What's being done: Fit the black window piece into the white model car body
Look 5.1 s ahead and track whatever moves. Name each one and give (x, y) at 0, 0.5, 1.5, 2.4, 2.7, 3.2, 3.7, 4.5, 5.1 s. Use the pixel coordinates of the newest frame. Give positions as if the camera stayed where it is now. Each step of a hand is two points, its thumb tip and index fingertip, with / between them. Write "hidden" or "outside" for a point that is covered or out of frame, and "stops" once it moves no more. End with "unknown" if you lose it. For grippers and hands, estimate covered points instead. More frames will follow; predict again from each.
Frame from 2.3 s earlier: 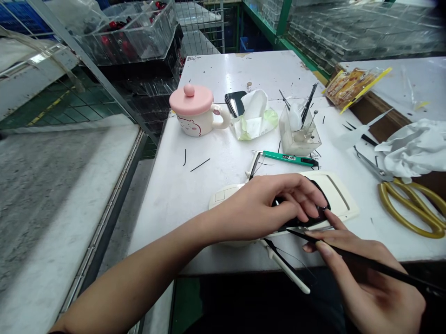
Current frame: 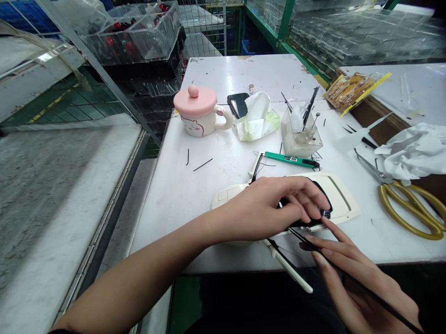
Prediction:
long black tweezers: (352, 280) (348, 283) (344, 283) (344, 285) (344, 285) (345, 287) (344, 284) (348, 291) (338, 287)
right hand: (316, 258)/(306, 244) (318, 259)/(302, 243) (321, 265)/(309, 254) (320, 270)/(303, 261) (321, 270)/(302, 257) (314, 281)/(307, 261) (321, 267)/(299, 252) (323, 261)/(308, 256) (337, 287)/(321, 286)

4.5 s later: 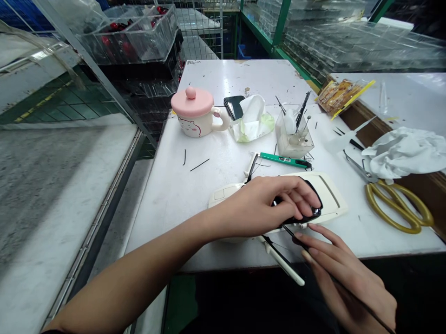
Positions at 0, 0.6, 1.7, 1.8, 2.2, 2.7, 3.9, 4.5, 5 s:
long black tweezers: (336, 281) (325, 282) (318, 278) (317, 278) (316, 279) (315, 278) (319, 278) (319, 280) (326, 278)
right hand: (314, 255)/(300, 251) (326, 278)/(312, 279) (313, 264)/(302, 262) (315, 266)/(302, 265) (315, 266)/(301, 263) (319, 274)/(302, 270) (324, 276)/(310, 277) (330, 277)/(310, 266) (332, 285)/(315, 277)

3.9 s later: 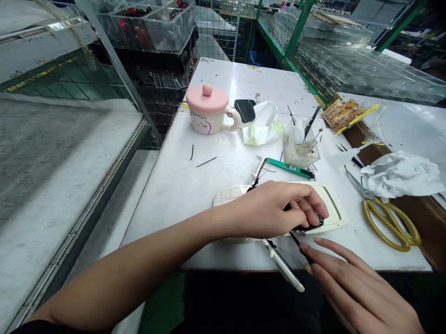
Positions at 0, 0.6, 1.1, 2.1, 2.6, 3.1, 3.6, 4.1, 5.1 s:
white model car: (281, 212) (281, 212) (282, 212) (282, 210) (282, 210) (287, 214) (285, 212) (276, 212) (291, 215)
long black tweezers: (328, 283) (327, 285) (333, 284) (353, 268) (352, 270) outside (364, 226) stops
thin wire needle: hidden hidden hidden hidden hidden hidden hidden (341, 124) (341, 250)
left hand: (292, 217)/(326, 223) (291, 217)/(326, 223) (291, 216)/(328, 223) (291, 216)/(327, 222) (292, 216)/(327, 222) (292, 212)/(324, 216) (289, 211)/(320, 215) (283, 217)/(318, 220) (293, 214)/(328, 218)
right hand: (325, 283)/(310, 283) (330, 285)/(312, 272) (331, 293)/(316, 283) (316, 250)/(318, 241) (307, 254)/(307, 239) (396, 240)/(391, 242) (339, 166)/(339, 168) (353, 113)/(349, 123) (369, 256)/(377, 273)

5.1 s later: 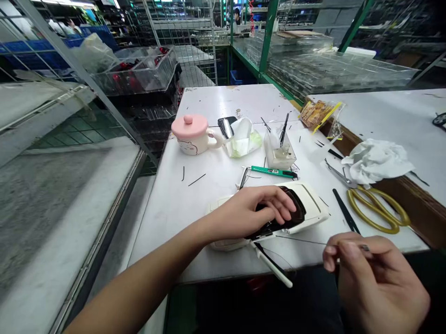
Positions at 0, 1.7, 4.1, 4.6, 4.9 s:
white model car: hidden hidden hidden (307, 212) (293, 209)
thin wire needle: (317, 242) (371, 187) hidden hidden hidden
left hand: (270, 216)/(296, 215) (284, 279)/(305, 218) unknown
right hand: (338, 244)/(348, 259) (425, 195)/(434, 207) unknown

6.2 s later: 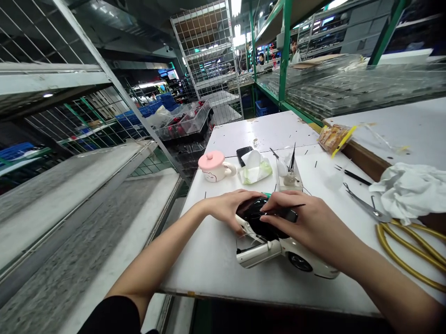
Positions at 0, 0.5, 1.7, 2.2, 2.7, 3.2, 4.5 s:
white model car: (275, 232) (279, 242) (280, 239) (281, 239) (281, 241) (283, 246) (280, 245)
long black tweezers: (282, 209) (274, 211) (262, 201) (260, 202) (264, 208) (269, 208) (289, 234)
left hand: (244, 238)/(266, 198) (244, 244)/(267, 204) (242, 241)/(260, 208) (241, 241)/(259, 209) (242, 241)/(261, 207) (247, 246)/(268, 211) (248, 248)/(268, 209)
right hand: (266, 215)/(266, 218) (259, 218)/(261, 223) (251, 214)/(256, 218) (248, 213)/(252, 216) (251, 216)/(254, 221) (253, 226)/(263, 228) (271, 238)/(279, 244)

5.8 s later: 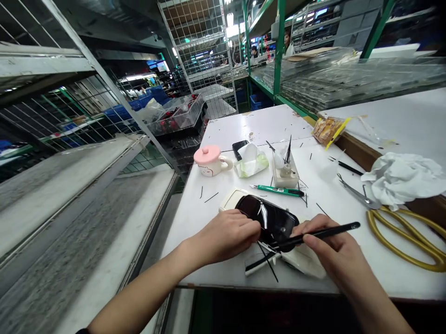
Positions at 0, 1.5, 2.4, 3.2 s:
long black tweezers: (314, 236) (320, 251) (318, 253) (383, 226)
left hand: (252, 233)/(252, 243) (261, 241)/(239, 248) (251, 233)/(252, 237) (261, 227)/(255, 234)
right hand: (304, 235)/(305, 235) (299, 252)/(298, 247) (298, 253)/(294, 252) (367, 233)/(368, 231)

